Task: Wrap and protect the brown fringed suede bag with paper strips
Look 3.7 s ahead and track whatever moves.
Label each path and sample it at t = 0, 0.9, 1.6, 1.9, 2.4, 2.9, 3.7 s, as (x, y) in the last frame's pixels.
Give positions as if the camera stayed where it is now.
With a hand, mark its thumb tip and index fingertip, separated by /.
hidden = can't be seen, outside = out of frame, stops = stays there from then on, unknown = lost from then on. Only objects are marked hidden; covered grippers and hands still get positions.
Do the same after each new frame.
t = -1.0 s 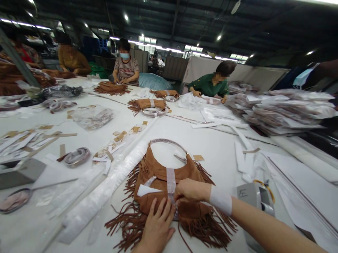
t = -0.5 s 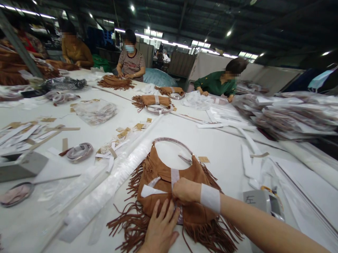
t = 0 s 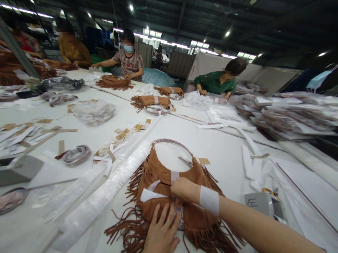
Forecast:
brown fringed suede bag: (173, 193) (174, 193) (174, 189) (172, 198) (173, 218) stops
left hand: (183, 238)/(181, 213) (171, 223)/(174, 205) (153, 195)/(153, 183) unknown
right hand: (175, 202)/(177, 196) (181, 218)/(176, 200) (206, 185)/(210, 177) (210, 204)/(211, 191) (203, 189)/(198, 176) (203, 181)/(204, 171) (193, 178)/(197, 170)

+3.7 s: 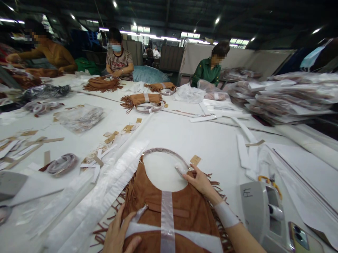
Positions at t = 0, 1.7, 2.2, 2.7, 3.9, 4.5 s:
brown fringed suede bag: (167, 213) hidden hidden (165, 184) (167, 187) (167, 187)
coiled plastic-wrapped strap: (62, 164) (62, 164) (52, 150) (177, 160) (172, 155) (171, 154)
left hand: (133, 230)/(133, 211) (84, 164)/(86, 158) (55, 156)/(53, 154) (171, 166)/(173, 163) (166, 145)/(167, 147) (170, 146)/(170, 145)

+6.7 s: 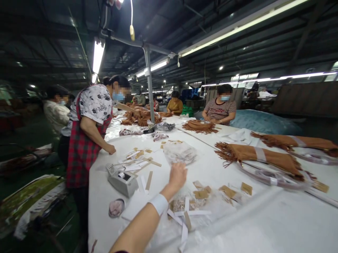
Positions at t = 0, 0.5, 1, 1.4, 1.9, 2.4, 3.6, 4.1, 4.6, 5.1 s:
brown cardboard strip: (149, 181) (150, 177) (234, 234) hidden hidden hidden outside outside outside hidden
left hand: (185, 169)/(186, 165) (153, 173)/(150, 173) (231, 214)/(223, 214) outside outside outside outside outside (264, 239)/(259, 231) outside

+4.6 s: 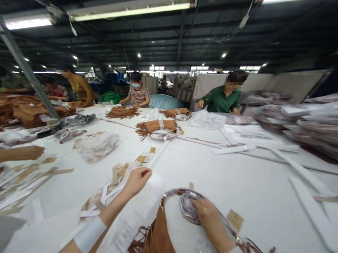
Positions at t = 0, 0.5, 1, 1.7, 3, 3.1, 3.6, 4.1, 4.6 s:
small white paper strip: (154, 180) hidden hidden hidden (194, 197) stops
left hand: (150, 173)/(149, 170) (192, 183)/(188, 179) (189, 184)/(188, 182) (194, 194)/(190, 191) (191, 194)/(193, 192) (191, 196)/(193, 192) (191, 196)/(193, 191) (189, 189)/(190, 188) (189, 203)/(192, 191)
right hand: (197, 205)/(190, 201) (197, 205)/(190, 202) (199, 207)/(192, 204) (199, 206)/(192, 202) (196, 190)/(193, 194) (196, 191)/(192, 194) (197, 201)/(193, 200) (196, 200)/(190, 193) (196, 198)/(195, 194)

